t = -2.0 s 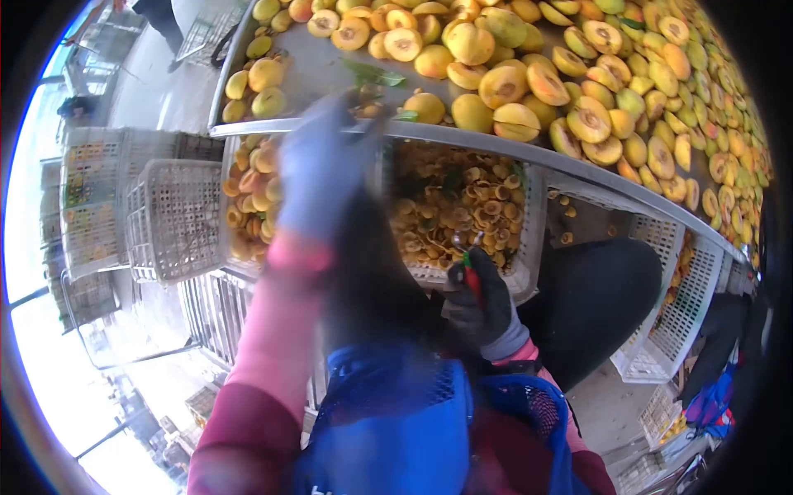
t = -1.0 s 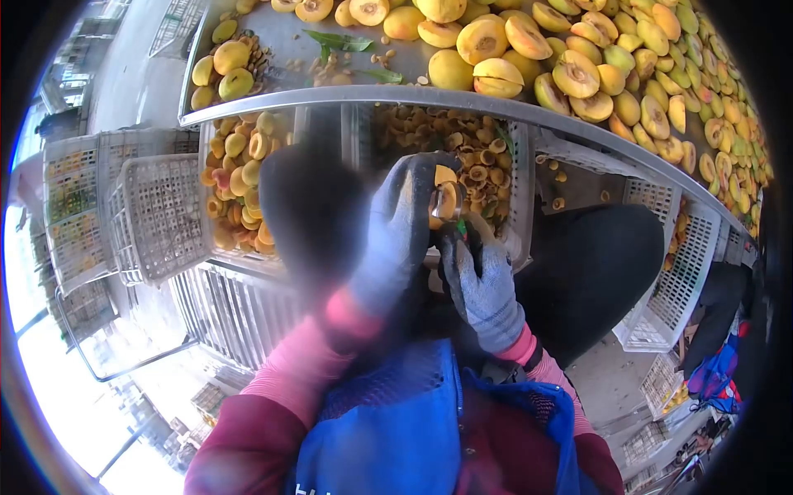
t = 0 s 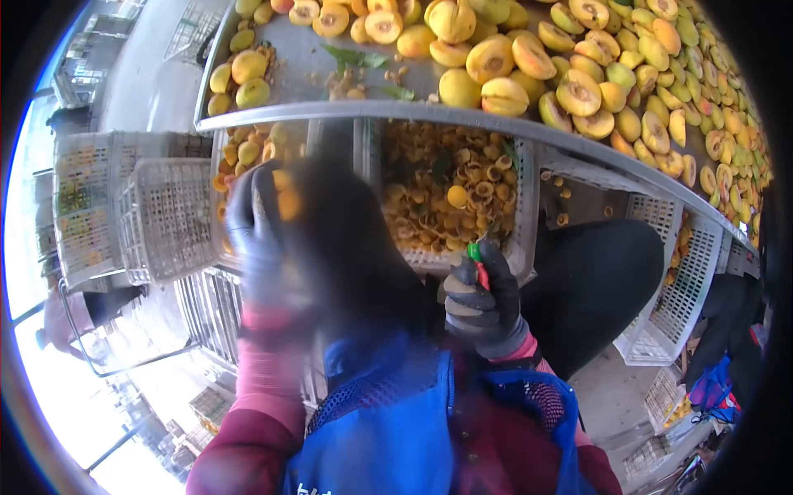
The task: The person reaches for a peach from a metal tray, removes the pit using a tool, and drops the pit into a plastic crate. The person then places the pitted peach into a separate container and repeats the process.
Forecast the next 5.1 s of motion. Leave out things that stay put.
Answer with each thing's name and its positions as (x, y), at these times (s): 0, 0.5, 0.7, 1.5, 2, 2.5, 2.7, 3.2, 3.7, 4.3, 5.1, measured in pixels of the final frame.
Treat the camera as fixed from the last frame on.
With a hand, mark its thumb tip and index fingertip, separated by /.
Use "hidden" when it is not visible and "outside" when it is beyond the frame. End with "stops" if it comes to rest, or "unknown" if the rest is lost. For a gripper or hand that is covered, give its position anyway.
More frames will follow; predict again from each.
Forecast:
red-handled pitting tool: (477, 261) (468, 231) (488, 215) (459, 245) (468, 273) (456, 233) (472, 223) (476, 227) (479, 248) (485, 285) (480, 250)
yellow peach half: (383, 26) (383, 3) (418, 79) (453, 214) (450, 232) hidden hidden hidden hidden hidden hidden
yellow peach half: hidden hidden (372, 67) (372, 67) (372, 67) (372, 67) (383, 52) (469, 193) (479, 215) (479, 236) hidden
left hand: (273, 180)/(274, 166) (393, 37)/(395, 9) (429, 95)/(423, 60) (439, 189)/(459, 186) (441, 215)/(453, 209) (372, 76)/(349, 57) (392, 61)/(375, 45) (454, 164)/(475, 163) (475, 190)/(488, 185) (474, 203)/(497, 229) (242, 164)/(233, 156)
right hand: (485, 245)/(472, 273) (474, 216)/(448, 240) (490, 207)/(467, 221) (444, 266)/(442, 241) (474, 248)/(466, 289) (468, 219)/(449, 244) (481, 211)/(455, 231) (464, 241)/(461, 216) (469, 260)/(456, 239) (486, 261)/(479, 301) (490, 236)/(474, 258)

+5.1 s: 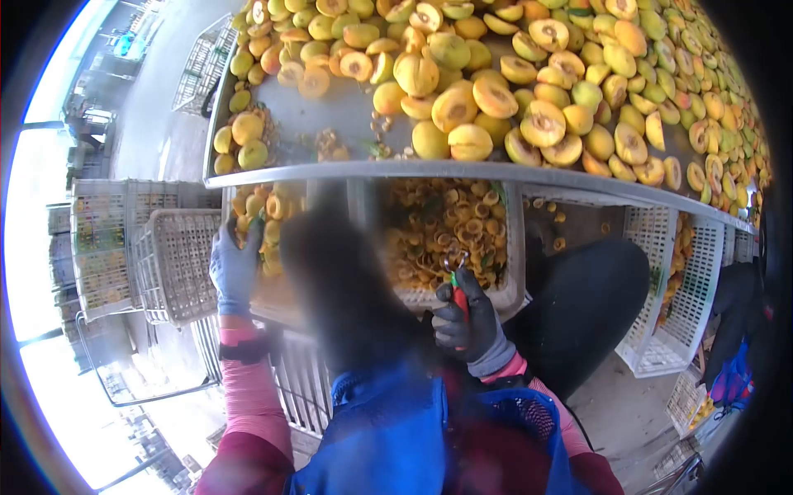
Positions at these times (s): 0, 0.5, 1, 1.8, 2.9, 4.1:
red-handled pitting tool: (457, 288) (463, 271) (460, 260) (464, 287) (461, 297) (429, 287)
yellow peach half: (389, 99) (387, 95) (454, 224) (465, 256) (404, 270) hidden
left hand: (247, 223)/(238, 215) (389, 111)/(381, 75) (428, 198)/(448, 204) (447, 238)/(461, 241) (395, 271)/(383, 244) (245, 203)/(225, 196)
right hand: (467, 274)/(450, 296) (468, 260)/(445, 277) (443, 279)/(449, 257) (446, 305)/(445, 286) (467, 281)/(459, 309) (432, 257)/(420, 275)

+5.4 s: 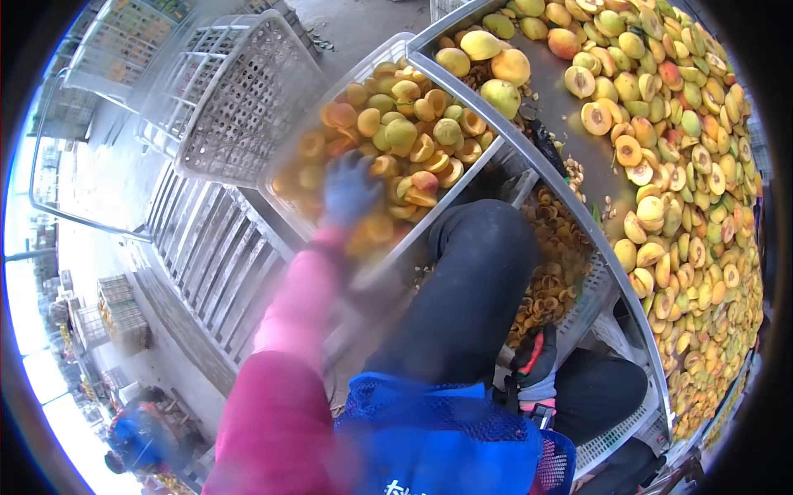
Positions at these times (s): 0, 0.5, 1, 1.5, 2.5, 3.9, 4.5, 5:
red-handled pitting tool: (533, 351) (530, 343) (533, 350) (530, 340) (630, 360) (675, 252) (636, 332) (630, 357)
large yellow peach half: (650, 213) (650, 213) (650, 213) (650, 213) (621, 346) (595, 230) (615, 319) (616, 326)
left hand: (379, 180)/(372, 158) (396, 206)/(389, 171) (440, 216)/(446, 184) (649, 191)/(649, 173) (621, 364)/(651, 328) (630, 250)/(623, 201) (634, 323)/(653, 306) (649, 349)/(643, 323)
right hand: (550, 326)/(538, 332) (546, 322)/(535, 331) (552, 329)/(537, 336) (537, 329)/(523, 333) (643, 357)/(620, 346) (657, 259)/(669, 254) (627, 341)/(626, 322) (630, 361)/(624, 348)

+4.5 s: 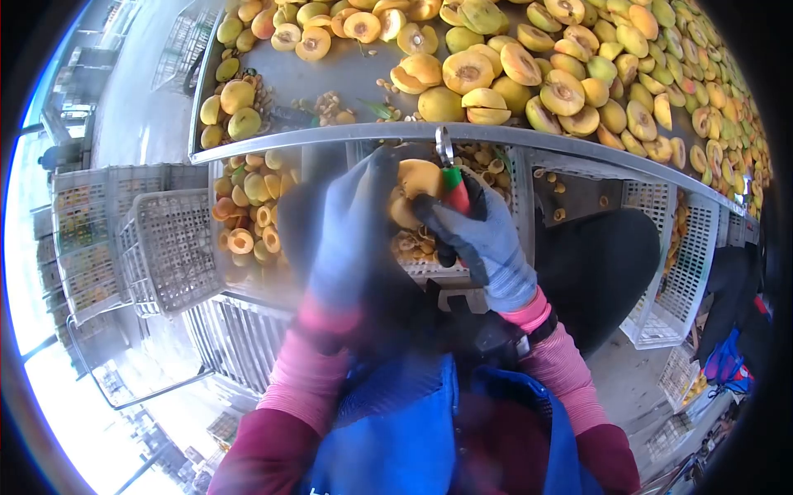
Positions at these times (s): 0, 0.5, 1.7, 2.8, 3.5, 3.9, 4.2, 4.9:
red-handled pitting tool: (454, 179) (461, 218) (455, 270) (462, 293) (457, 295) (459, 283) (463, 289) (485, 244)
large yellow peach half: (415, 192) (414, 200) (439, 238) (438, 242) (457, 251) (383, 254) (251, 227) hidden
greenish-yellow peach half: (440, 105) (440, 105) (440, 105) (440, 105) (440, 105) (440, 105) (440, 105) (408, 81)
peach pit with flesh: hidden hidden (439, 245) hidden (450, 260) (444, 251) (447, 255) hidden
left hand: (407, 183)/(412, 142) (417, 203)/(425, 170) (442, 247)/(421, 204) (455, 241)/(450, 225) (449, 234)/(460, 240) (359, 255)/(360, 233) (242, 223)/(223, 216) (430, 102)/(402, 70)
right hand: (429, 207)/(428, 183) (449, 228)/(445, 214) (448, 284)/(461, 271) (472, 267)/(458, 310) (463, 271)/(453, 310) (469, 262)/(461, 301) (468, 264)/(459, 303) (490, 232)/(467, 259)

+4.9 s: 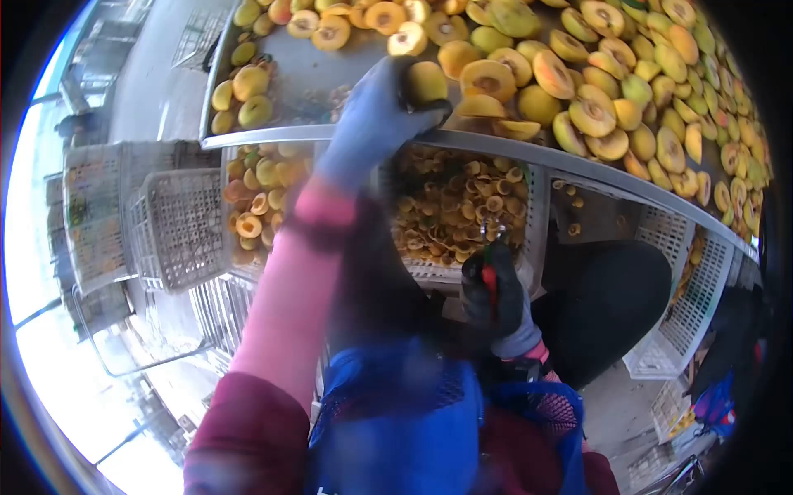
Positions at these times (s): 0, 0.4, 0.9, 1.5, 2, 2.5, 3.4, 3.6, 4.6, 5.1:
red-handled pitting tool: (489, 266) (461, 250) (494, 262) (466, 283) (464, 291) (475, 317) (483, 262) (504, 270) (479, 286) hidden
greenish-yellow peach half: (425, 84) (450, 225) (450, 247) (458, 254) (475, 271) (475, 278) hidden hidden hidden hidden
yellow peach half: (481, 109) (481, 109) (481, 109) (481, 109) (481, 109) (481, 109) (490, 82) (464, 149) (474, 282) (456, 287)
left hand: (447, 110)/(420, 70) (428, 224)/(458, 187) (461, 243)/(468, 224) (454, 263)/(443, 223) (460, 257)/(469, 241) (475, 282)/(479, 253) (492, 108)/(468, 77) (463, 146)/(449, 128) (457, 242)/(471, 223) (460, 252)/(459, 230)
right hand: (496, 255)/(469, 278) (453, 274)/(450, 252) (475, 269)/(488, 255) (465, 301)/(471, 274) (453, 318)/(453, 290) (487, 295)/(475, 337) (499, 244)/(474, 265) (513, 261)/(492, 250) (469, 303)/(478, 270) (480, 297)/(485, 272)

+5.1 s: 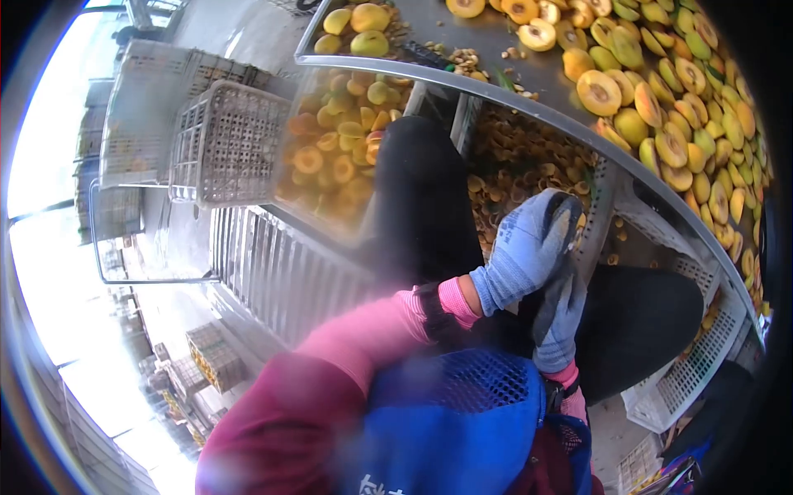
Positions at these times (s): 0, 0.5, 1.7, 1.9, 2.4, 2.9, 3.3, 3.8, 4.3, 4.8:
red-handled pitting tool: hidden hidden (546, 242) (568, 241) (592, 234) (581, 258) (565, 269) (579, 282) (577, 268) (598, 257)
yellow peach half: (598, 92) (598, 92) (598, 92) (610, 92) (585, 204) (589, 224) (577, 239) (580, 243) hidden hidden
left hand: (563, 219)/(563, 201) (551, 215)/(556, 204) (563, 88)/(546, 66) (611, 107)/(605, 71) (587, 171)/(589, 180) (595, 200)/(593, 196) (590, 216)/(585, 207) (589, 218)/(587, 218) (360, 121)/(336, 105) (670, 131)/(669, 90)
right hand: (550, 279)/(558, 257) (531, 289)/(548, 261) (559, 230)/(537, 250) (583, 230)/(552, 246) (581, 247)/(592, 231) (567, 268)/(577, 255) (566, 276)/(546, 272) (585, 261)/(580, 293) (583, 253)/(572, 283) (611, 254)/(580, 266)

